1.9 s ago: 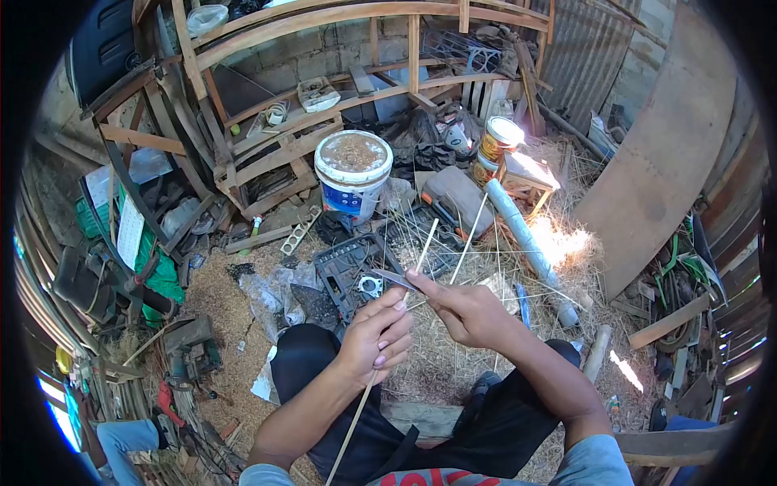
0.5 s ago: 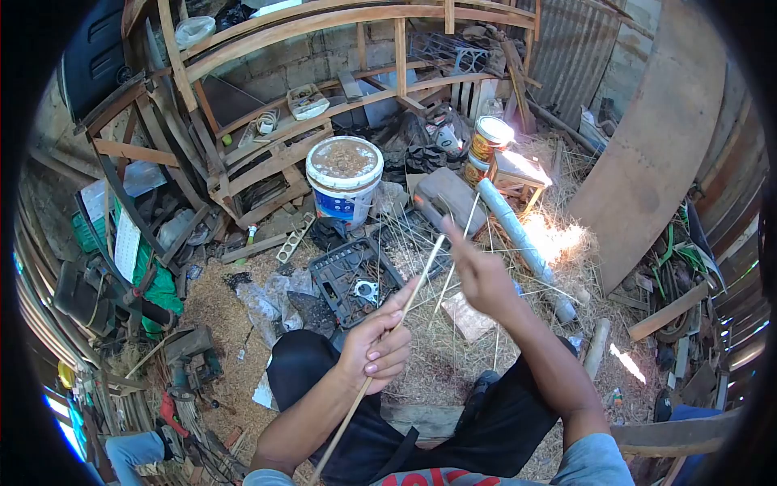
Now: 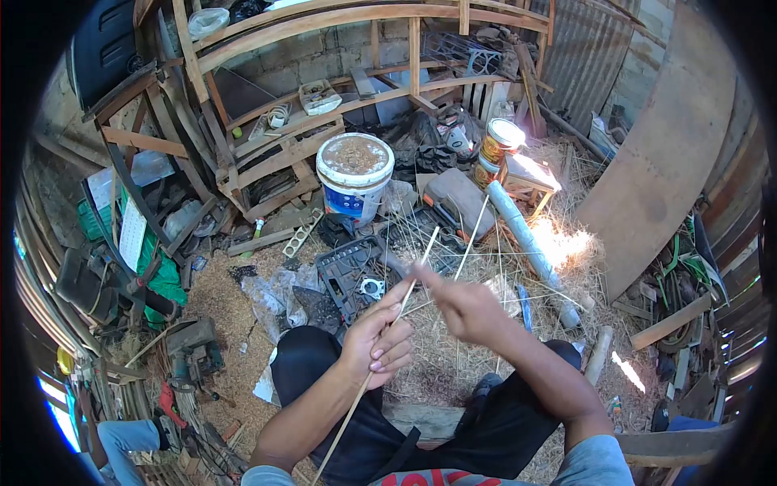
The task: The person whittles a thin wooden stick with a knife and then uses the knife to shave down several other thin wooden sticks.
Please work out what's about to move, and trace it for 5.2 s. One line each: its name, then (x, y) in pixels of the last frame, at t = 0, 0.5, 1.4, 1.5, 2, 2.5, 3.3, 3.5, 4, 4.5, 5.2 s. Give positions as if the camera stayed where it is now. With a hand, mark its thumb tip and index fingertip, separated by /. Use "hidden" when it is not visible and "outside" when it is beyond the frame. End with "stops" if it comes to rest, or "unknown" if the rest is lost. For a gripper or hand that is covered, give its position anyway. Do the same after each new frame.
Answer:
thin wooden stick: (378, 357) (380, 357) (386, 359) (389, 357) (386, 357) (379, 357) (389, 360) (387, 356) (392, 365) (390, 364) (378, 357)
small steel knife: (410, 272) (401, 295) (460, 227) (475, 214) (434, 245) (404, 296) (455, 231) (478, 221) (473, 223) (471, 223) (439, 255)
left hand: (396, 310)/(414, 275) (398, 306)/(412, 277) (410, 316)/(428, 281) (410, 315)/(427, 279) (407, 309)/(420, 276) (396, 307)/(409, 272) (411, 313)/(427, 279) (407, 309)/(421, 277) (415, 318)/(434, 286) (418, 321)/(437, 289) (400, 305)/(412, 275)
right hand: (439, 295)/(421, 265) (431, 322)/(404, 286) (471, 264)/(461, 225) (487, 248)/(480, 212) (457, 277)/(440, 239) (437, 319)/(410, 287) (472, 262)/(457, 228) (483, 255)/(472, 220) (480, 252)/(475, 213) (481, 256)/(471, 224) (461, 282)/(444, 243)

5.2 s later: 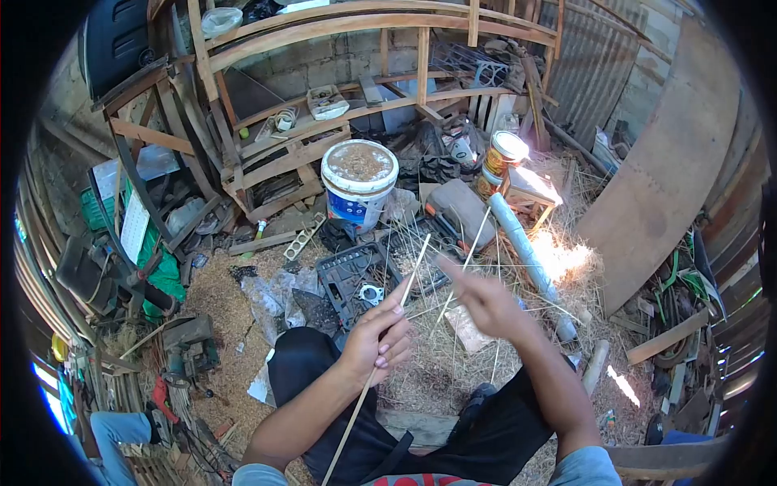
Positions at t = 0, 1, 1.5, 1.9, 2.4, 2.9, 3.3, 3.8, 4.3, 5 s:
thin wooden stick: (376, 361) (390, 363) (397, 367) (380, 364) (378, 365) (383, 365) (375, 362) stops
small steel knife: (439, 264) (473, 232) (487, 224) (473, 243) (406, 307) (484, 227) (418, 280) (401, 304) (441, 246) (407, 297)
left hand: (400, 311)/(413, 282) (417, 321)/(429, 288) (422, 326)/(435, 293) (403, 315)/(418, 279) (397, 316)/(415, 289) (404, 322)/(428, 287) (394, 317)/(419, 286) stops
right hand: (460, 290)/(445, 252) (480, 264)/(472, 230) (491, 254)/(487, 225) (477, 268)/(471, 239) (437, 331)/(408, 300) (490, 258)/(481, 224) (445, 306)/(425, 275) (435, 327)/(409, 297) (459, 278)/(449, 243) (441, 314)/(416, 283)

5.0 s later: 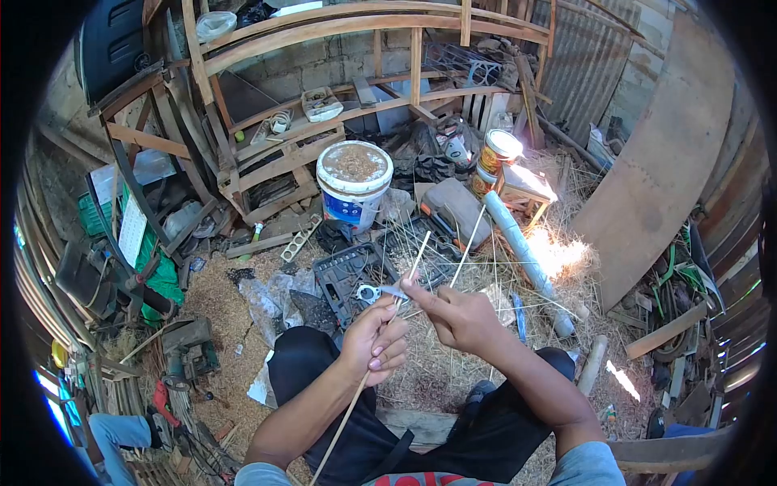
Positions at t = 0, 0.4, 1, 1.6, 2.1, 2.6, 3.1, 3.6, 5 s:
small steel knife: (402, 293) (440, 255) (485, 217) (411, 276) (391, 307) (478, 223) (419, 268) (391, 307) (402, 285)
left hand: (391, 312)/(409, 279) (394, 310)/(411, 277) (408, 322)/(427, 287) (391, 309)/(410, 281) (385, 312)/(400, 280) (402, 322)/(420, 287) (395, 317)/(410, 286) (393, 311)/(407, 282) (391, 311)/(403, 284)
right hand: (435, 310)/(410, 279) (455, 290)/(443, 255) (489, 245)/(490, 209) (438, 294)/(417, 263) (429, 323)/(400, 292) (482, 250)/(479, 214) (441, 293)/(424, 260) (430, 328)/(402, 300) (431, 311)/(408, 278)

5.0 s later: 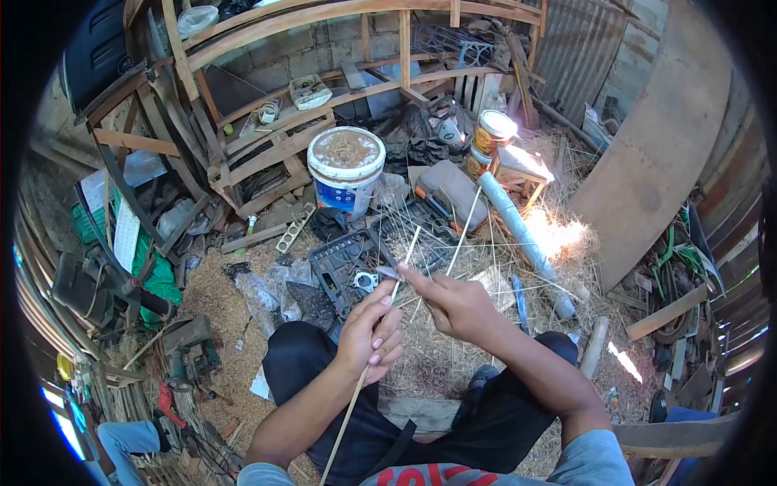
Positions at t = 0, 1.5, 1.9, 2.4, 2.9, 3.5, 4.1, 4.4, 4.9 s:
small steel knife: (397, 275) (466, 211) (393, 280) (391, 293) (417, 264) (426, 249) (453, 218) (393, 280) (418, 259)
right hand: (429, 300)/(404, 267) (471, 244)/(468, 207) (430, 300)/(401, 267) (424, 315)/(396, 286) (435, 290)/(417, 261) (440, 283)/(425, 251) (458, 251)/(448, 214) (424, 305)/(397, 272) (438, 290)/(416, 254)

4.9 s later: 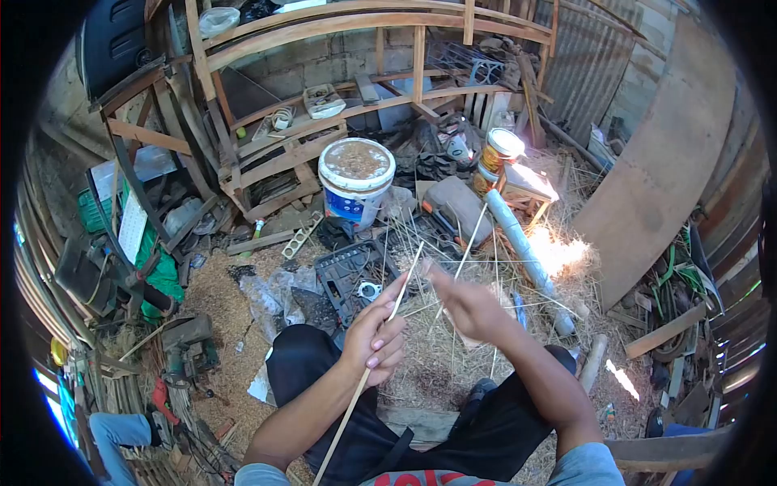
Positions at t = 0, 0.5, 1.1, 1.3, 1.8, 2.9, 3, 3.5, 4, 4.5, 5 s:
small steel knife: (429, 269) (471, 221) (475, 221) (407, 287) (476, 224) (401, 298) (443, 244) (409, 286) (472, 236) (486, 221) (474, 241)
left hand: (391, 310)/(404, 277) (403, 321)/(423, 287) (400, 319)/(423, 286) (393, 312)/(410, 280) (399, 317)/(419, 282) (396, 312)/(411, 284) (406, 319)/(422, 288) (399, 317)/(415, 287) (403, 317)/(422, 289) (408, 318)/(427, 289) (397, 309)/(414, 281)
right hand: (446, 299)/(428, 263) (472, 253)/(471, 222) (473, 253)/(473, 219) (441, 308)/(421, 275) (482, 245)/(479, 218) (433, 312)/(413, 279) (450, 279)/(445, 241) (436, 312)/(415, 279) (470, 267)/(469, 234) (487, 247)/(487, 221) (474, 259)/(474, 248)

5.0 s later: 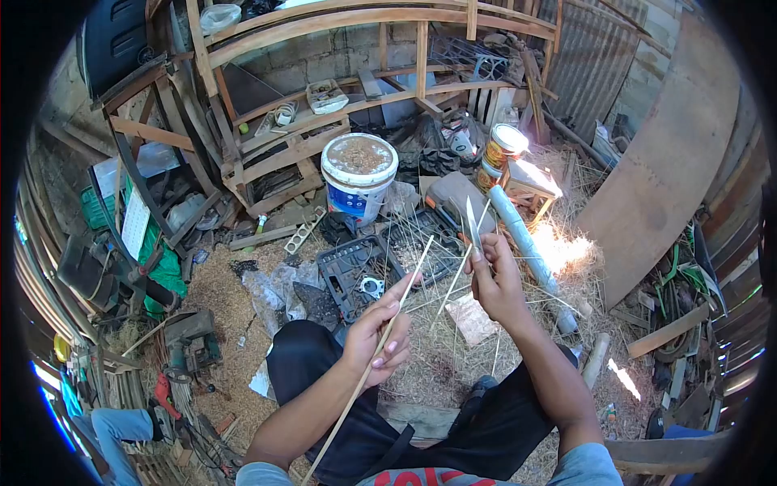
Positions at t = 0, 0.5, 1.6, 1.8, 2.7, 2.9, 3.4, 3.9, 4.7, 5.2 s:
small steel knife: (475, 237) (452, 237) (450, 229) (400, 284) (426, 260) (427, 253) (430, 244) (454, 229) (469, 240) (402, 288)
right hand: (475, 255)/(474, 244) (461, 272)/(455, 239) (464, 271)/(454, 231) (435, 314)/(410, 280) (443, 292)/(429, 256) (445, 287)/(430, 250) (449, 279)/(434, 244) (464, 265)/(457, 226) (477, 243)/(474, 243) (431, 315)/(407, 284)

